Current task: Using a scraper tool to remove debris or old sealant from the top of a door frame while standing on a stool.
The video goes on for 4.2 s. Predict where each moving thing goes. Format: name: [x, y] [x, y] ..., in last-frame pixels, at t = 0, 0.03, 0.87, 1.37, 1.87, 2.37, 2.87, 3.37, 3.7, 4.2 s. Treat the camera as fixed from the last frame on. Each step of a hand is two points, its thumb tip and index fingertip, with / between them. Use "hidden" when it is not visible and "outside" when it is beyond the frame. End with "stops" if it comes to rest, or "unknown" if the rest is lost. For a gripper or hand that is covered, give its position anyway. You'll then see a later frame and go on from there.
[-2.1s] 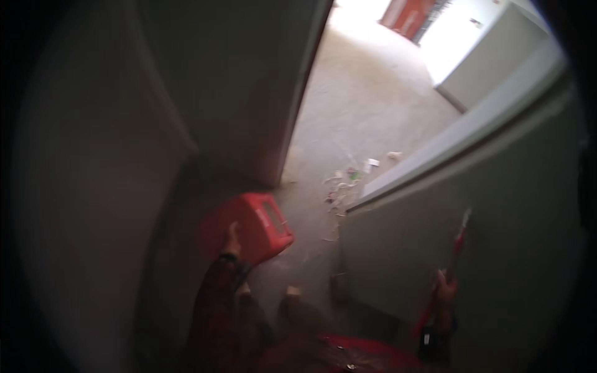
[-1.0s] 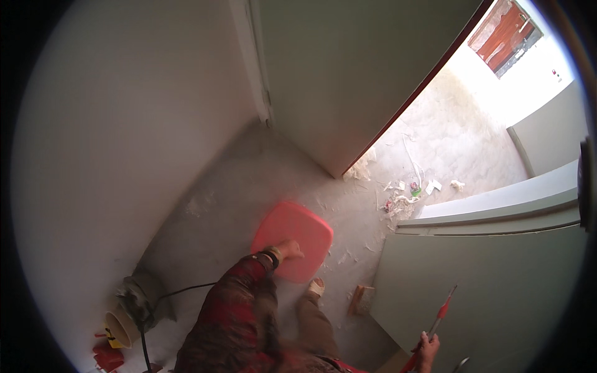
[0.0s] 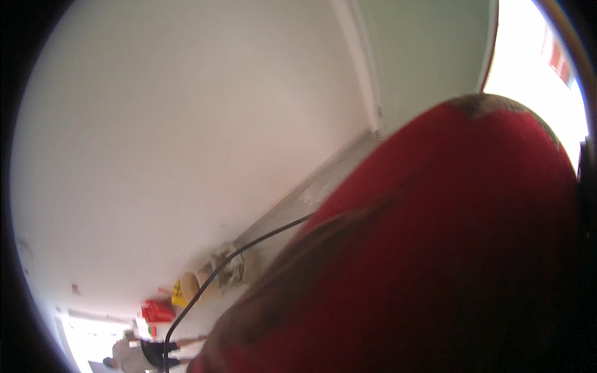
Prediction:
red-handled scraper: hidden hidden hidden [506, 299] [514, 291] [568, 232] hidden [579, 231] hidden hidden
right hand: [487, 306]/[482, 307] [486, 308]/[482, 309] [478, 327]/[476, 325] [541, 298]/[535, 302] [511, 289]/[511, 289] [573, 222]/[572, 222] unknown

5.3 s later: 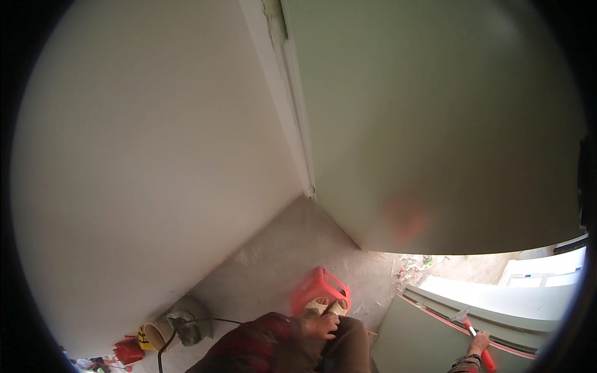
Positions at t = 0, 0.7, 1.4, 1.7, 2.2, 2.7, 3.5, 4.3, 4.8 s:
red-handled scraper: [479, 343] [460, 331] outside outside outside outside [440, 368] outside outside
left hand: [336, 334]/[335, 327] [401, 97]/[400, 60] unknown
right hand: [484, 340]/[482, 340] [450, 341]/[456, 336] outside outside outside outside outside outside outside

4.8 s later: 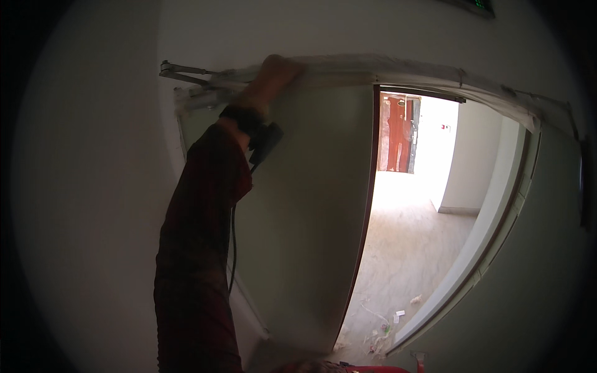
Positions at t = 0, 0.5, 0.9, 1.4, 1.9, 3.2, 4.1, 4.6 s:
red-handled scraper: [420, 365] [417, 371] [417, 372] outside [417, 372] outside outside outside
long strip of whitish protective tape: [378, 68] [390, 69] [385, 70] [385, 70] [382, 70] [382, 66] [389, 65] [393, 75]
left hand: [300, 72]/[302, 68] [312, 66]/[313, 63] [325, 72]/[328, 62] [334, 60]/[327, 58] [357, 74]/[351, 77] [403, 71]/[401, 73] [431, 68]/[430, 73] [448, 94]/[442, 94]

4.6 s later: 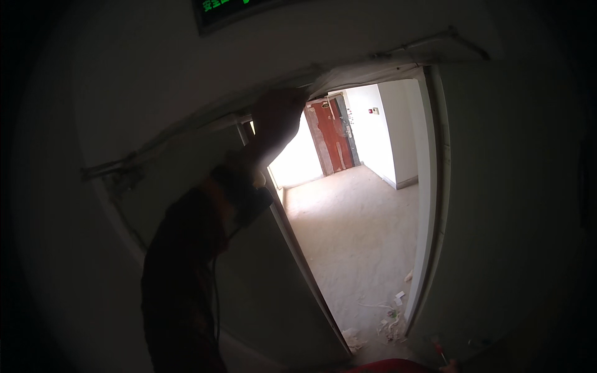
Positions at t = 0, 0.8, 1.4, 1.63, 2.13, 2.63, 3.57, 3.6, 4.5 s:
red-handled scraper: [445, 359] [446, 372] [446, 364] [446, 339] [417, 264] [238, 77] [235, 73] [234, 73] [229, 69]
long strip of whitish protective tape: [261, 98] [299, 80] [291, 135] [247, 220] [232, 332] [181, 272] [194, 247] [193, 248] hidden
left hand: [301, 96]/[298, 98] [343, 64]/[344, 64] [370, 138]/[374, 136] [351, 243]/[354, 243] [246, 325]/[247, 322] [151, 211]/[152, 215] [137, 158]/[137, 161] [135, 157]/[136, 161] [154, 229]/[153, 234]
right hand: [438, 369]/[444, 365] outside outside/[448, 363] [444, 358]/[450, 353] [406, 256]/[408, 251] [222, 85]/[233, 86] [220, 81]/[232, 80] stops

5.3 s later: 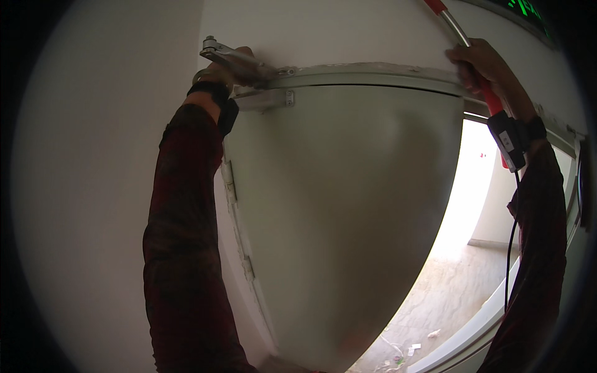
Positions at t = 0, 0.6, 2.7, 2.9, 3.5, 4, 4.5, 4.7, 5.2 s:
red-handled scraper: [472, 56] [470, 55] [476, 57] [477, 53] [477, 53] [481, 55] [479, 54] [479, 54] [485, 53]
small scrap of whitish protective tape: [228, 90] [233, 85] [210, 169] hidden hidden hidden hidden hidden hidden
left hand: [268, 76]/[253, 73] [240, 85]/[230, 82] [209, 139]/[205, 142] [208, 110]/[199, 113] [215, 100]/[212, 100] [217, 92]/[210, 94] [209, 94]/[211, 93] [218, 182]/[216, 183] [217, 84]/[216, 78]
right hand: [451, 49]/[461, 60] [449, 50]/[461, 61] [452, 48]/[464, 62] [452, 45]/[463, 58] [452, 46]/[463, 58] [454, 45]/[466, 58] [451, 42]/[463, 57] [456, 44]/[466, 58] [463, 44]/[473, 57]

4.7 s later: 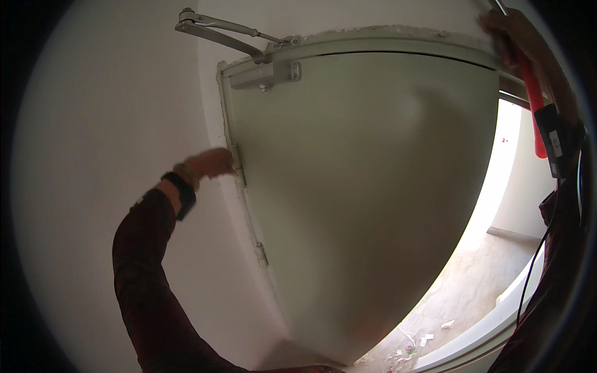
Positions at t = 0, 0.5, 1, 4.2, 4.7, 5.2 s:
red-handled scraper: [511, 28] [517, 28] [517, 31] hidden hidden [532, 78]
left hand: [227, 166]/[225, 167] [219, 63]/[218, 57] [220, 61]/[222, 60] [223, 139]/[221, 140] [238, 245]/[240, 244] [253, 226]/[256, 223]
right hand: [486, 14]/[498, 31] [493, 15]/[503, 31] [501, 29]/[507, 38] unknown

